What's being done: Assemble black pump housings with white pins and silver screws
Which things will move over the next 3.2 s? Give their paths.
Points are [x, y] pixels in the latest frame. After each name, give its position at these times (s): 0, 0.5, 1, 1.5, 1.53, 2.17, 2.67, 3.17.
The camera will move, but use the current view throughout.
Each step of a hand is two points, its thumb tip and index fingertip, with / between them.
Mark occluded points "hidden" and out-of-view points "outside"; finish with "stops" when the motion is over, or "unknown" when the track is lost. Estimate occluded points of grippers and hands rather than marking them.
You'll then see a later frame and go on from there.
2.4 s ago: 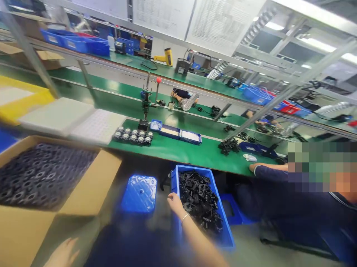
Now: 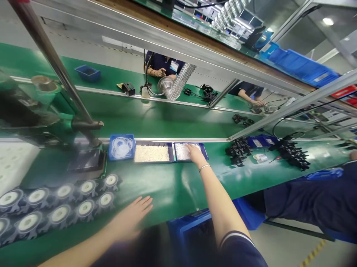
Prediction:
bunch of white pins: hidden hidden [184, 158] [151, 171] [151, 172] [151, 171] hidden hidden
left hand: [138, 232]/[154, 207] [139, 233]/[154, 210] [139, 236]/[152, 213] [141, 236]/[150, 214] [141, 236]/[150, 215] [140, 228]/[148, 211] outside/[126, 254] unknown
right hand: [190, 152]/[185, 145] [185, 150]/[184, 151] [179, 158]/[177, 156] [152, 174]/[151, 169] [152, 174]/[151, 169] [152, 180]/[155, 176] [123, 217]/[116, 209] outside

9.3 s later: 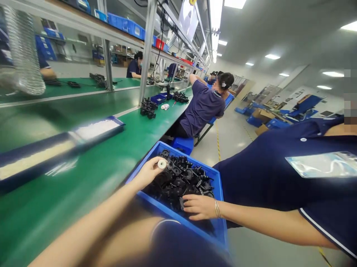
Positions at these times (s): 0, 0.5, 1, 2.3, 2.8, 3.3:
white round pump rotor: [162, 164] [180, 167] [184, 170] hidden hidden hidden
left hand: [168, 168]/[167, 165] [182, 170]/[181, 169] [182, 159]/[185, 165] unknown
right hand: [191, 220]/[189, 219] [199, 213]/[198, 216] unknown

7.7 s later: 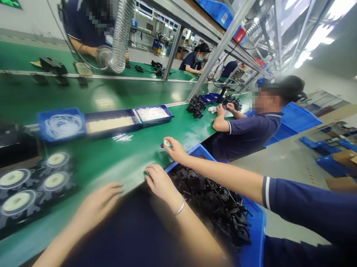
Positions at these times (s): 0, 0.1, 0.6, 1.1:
white round pump rotor: [166, 143] [166, 143] [166, 143] [143, 138]
left hand: [119, 198]/[122, 193] [118, 197]/[122, 193] [123, 187]/[130, 184] [120, 188]/[129, 177]
right hand: [148, 175]/[143, 174] [146, 177]/[140, 174] [154, 159]/[158, 150] [176, 158]/[174, 153]

